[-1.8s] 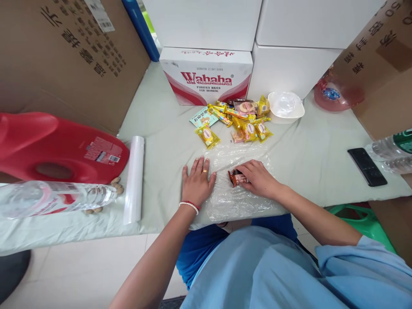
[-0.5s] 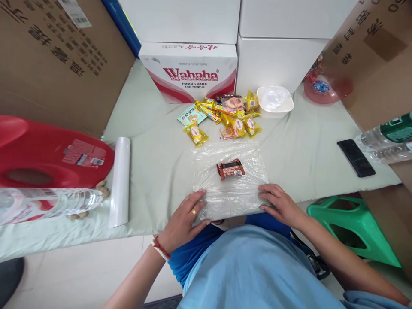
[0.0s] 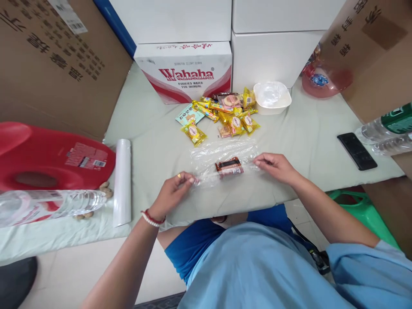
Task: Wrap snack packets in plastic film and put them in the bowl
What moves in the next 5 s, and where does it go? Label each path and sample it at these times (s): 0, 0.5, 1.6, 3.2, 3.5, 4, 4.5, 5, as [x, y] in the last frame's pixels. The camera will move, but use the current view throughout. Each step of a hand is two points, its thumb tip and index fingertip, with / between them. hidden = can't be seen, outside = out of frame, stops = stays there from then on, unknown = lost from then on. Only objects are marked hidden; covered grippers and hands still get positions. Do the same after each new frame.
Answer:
brown snack packet: [229, 167] [229, 167] [231, 167] [219, 168] [216, 167] [213, 167] [222, 164] [216, 163]
clear plastic film sheet: [225, 166] [222, 162] [225, 161] [223, 168] [220, 167] [216, 165] [229, 164] [218, 162]
left hand: [195, 179]/[195, 183] [171, 161]/[171, 155] [226, 171]/[227, 163] [220, 183]/[224, 181] [180, 166]/[181, 161] [201, 174]/[199, 174] [224, 169]/[220, 160] [227, 177]/[226, 165]
right hand: [256, 163]/[255, 166] [248, 142]/[245, 141] [219, 141]/[223, 140] [222, 178]/[211, 174] [221, 176]/[210, 176] [218, 174]/[210, 175] [235, 160]/[235, 154] [220, 157]/[223, 157]

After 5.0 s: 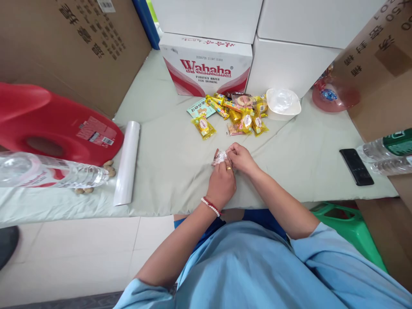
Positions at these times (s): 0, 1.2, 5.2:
brown snack packet: [221, 158] [230, 158] hidden
left hand: [231, 173]/[231, 161] [231, 173]/[239, 165] [186, 185]/[186, 183]
right hand: [227, 153]/[229, 153] [240, 155]/[236, 157] [293, 103]/[299, 108]

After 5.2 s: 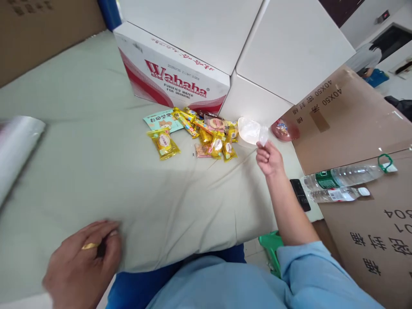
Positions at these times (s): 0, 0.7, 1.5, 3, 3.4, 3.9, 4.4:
clear plastic film sheet: [263, 136] [198, 214] [193, 209] [209, 231] [204, 226] [200, 224] [213, 210]
left hand: [118, 232]/[120, 228] [189, 221]/[187, 224] [171, 213]/[170, 213] [194, 210]/[195, 208] [158, 240]/[160, 243] [141, 224]/[152, 223] [178, 237]/[179, 209]
right hand: [262, 140]/[266, 145] [208, 217]/[213, 217] [220, 220]/[218, 218] [221, 205]/[219, 213] [233, 192]/[231, 198] [237, 188]/[235, 193] [248, 188]/[252, 185]

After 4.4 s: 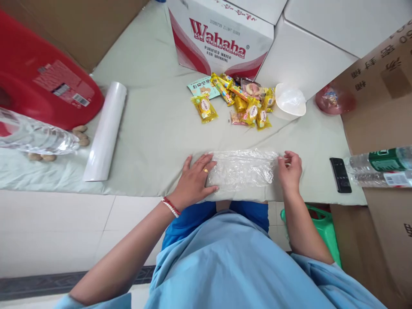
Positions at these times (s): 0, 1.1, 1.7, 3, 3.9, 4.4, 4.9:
clear plastic film sheet: [244, 170] [236, 167] [240, 158] [241, 159] [238, 161] stops
yellow snack packet: [252, 112] [252, 112] [252, 112] [252, 112] [252, 112] [263, 114] [270, 117]
left hand: [216, 185]/[216, 164] [203, 176]/[213, 171] [215, 167]/[221, 166] [222, 162]/[226, 153] [224, 161]/[222, 144] stops
right hand: [280, 155]/[284, 154] [232, 125]/[234, 126] [227, 178]/[220, 170] [231, 179]/[224, 174] [243, 150]/[234, 145] [260, 119]/[255, 110] [234, 123]/[234, 116]

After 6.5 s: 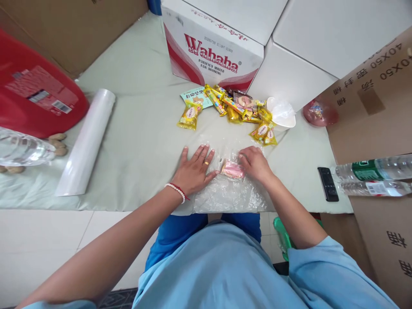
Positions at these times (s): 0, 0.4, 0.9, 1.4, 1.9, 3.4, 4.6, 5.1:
pink snack packet: [232, 170] [235, 167] [228, 166] [229, 167] [229, 167] [229, 170] [244, 165] [264, 160]
pink snack packet: [243, 100] [243, 100] [243, 100] [242, 101] [238, 162] [232, 168] [247, 165] [267, 158]
right hand: [241, 155]/[238, 156] [235, 175]/[231, 163] [229, 175]/[227, 170] [247, 107]/[241, 99] [240, 159]/[234, 160] [234, 171]/[228, 161] [243, 172]/[242, 158] [264, 166]/[262, 155]

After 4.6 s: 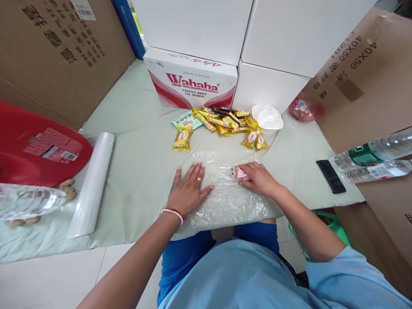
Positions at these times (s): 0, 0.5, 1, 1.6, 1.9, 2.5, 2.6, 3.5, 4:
clear plastic film sheet: [227, 189] [227, 189] [227, 189] [227, 189] [227, 189] [227, 189] [227, 189] [226, 172] [225, 175]
pink snack packet: [241, 173] [258, 165] [220, 181] [223, 182] [223, 182] [229, 182] stops
pink snack packet: [243, 173] [260, 163] [221, 180] [225, 181] [225, 181] [230, 179] stops
left hand: [211, 185]/[207, 166] [214, 189]/[206, 166] [214, 190]/[206, 167] [212, 190]/[206, 167] [210, 190]/[205, 167] [193, 190]/[199, 173] [191, 196]/[207, 186] [190, 185]/[189, 184] [201, 177]/[193, 167]
right hand: [241, 180]/[238, 167] [260, 171]/[256, 160] [225, 187]/[217, 175] [229, 186]/[222, 175] [229, 187]/[222, 175] [248, 226]/[244, 202] [250, 224]/[247, 203] [254, 173]/[251, 174] [248, 167]/[247, 169]

